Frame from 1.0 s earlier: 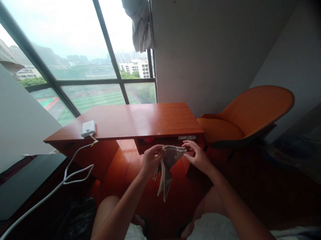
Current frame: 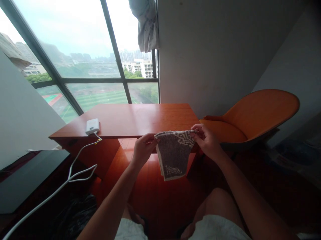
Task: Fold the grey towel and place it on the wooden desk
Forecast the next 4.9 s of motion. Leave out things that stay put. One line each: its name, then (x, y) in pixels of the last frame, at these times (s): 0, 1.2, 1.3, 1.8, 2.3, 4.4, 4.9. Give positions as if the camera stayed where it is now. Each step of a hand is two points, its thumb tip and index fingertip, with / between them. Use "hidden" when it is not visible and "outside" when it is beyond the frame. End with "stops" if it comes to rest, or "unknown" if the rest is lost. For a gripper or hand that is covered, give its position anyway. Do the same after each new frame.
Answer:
grey patterned towel: (174, 153) (170, 117) (170, 115) (170, 123) (170, 122) (167, 126) (167, 126)
left hand: (160, 139)/(159, 138) (159, 95)/(159, 94) (160, 95)/(160, 94) (159, 128)/(162, 126) (170, 124)/(169, 123) (172, 199)/(174, 188) (169, 199)/(172, 188)
right hand: (191, 134)/(191, 130) (176, 89)/(176, 89) (176, 89)/(177, 89) (184, 128)/(180, 127) (181, 136)/(176, 129) (177, 196)/(173, 188) (174, 198)/(170, 189)

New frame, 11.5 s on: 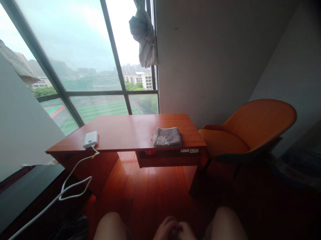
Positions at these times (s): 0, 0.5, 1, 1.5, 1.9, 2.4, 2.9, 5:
left hand: outside/(182, 229) outside/(184, 230) outside/(184, 228) outside/(184, 227) outside/(184, 227) outside/(183, 227) (173, 232)/(173, 217) unknown
right hand: (171, 231)/(174, 232) (172, 230)/(174, 229) (176, 230)/(175, 228) (176, 231)/(175, 227) (175, 231)/(175, 228) (176, 229)/(174, 228) (172, 221)/(173, 227) (172, 225)/(172, 228)

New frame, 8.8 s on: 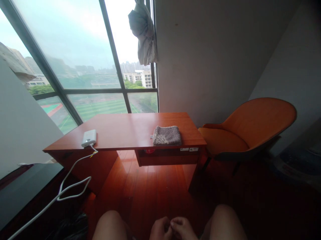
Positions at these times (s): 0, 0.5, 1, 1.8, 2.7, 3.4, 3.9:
left hand: (170, 226)/(171, 232) (171, 224)/(172, 232) (170, 223)/(171, 233) (171, 222)/(170, 233) (171, 221)/(169, 232) (164, 202)/(167, 202) (175, 141)/(174, 132)
right hand: (171, 222)/(171, 225) (172, 222)/(172, 226) (171, 223)/(172, 227) (171, 223)/(171, 227) (170, 222)/(170, 225) (170, 217)/(170, 217) (177, 201)/(175, 204)

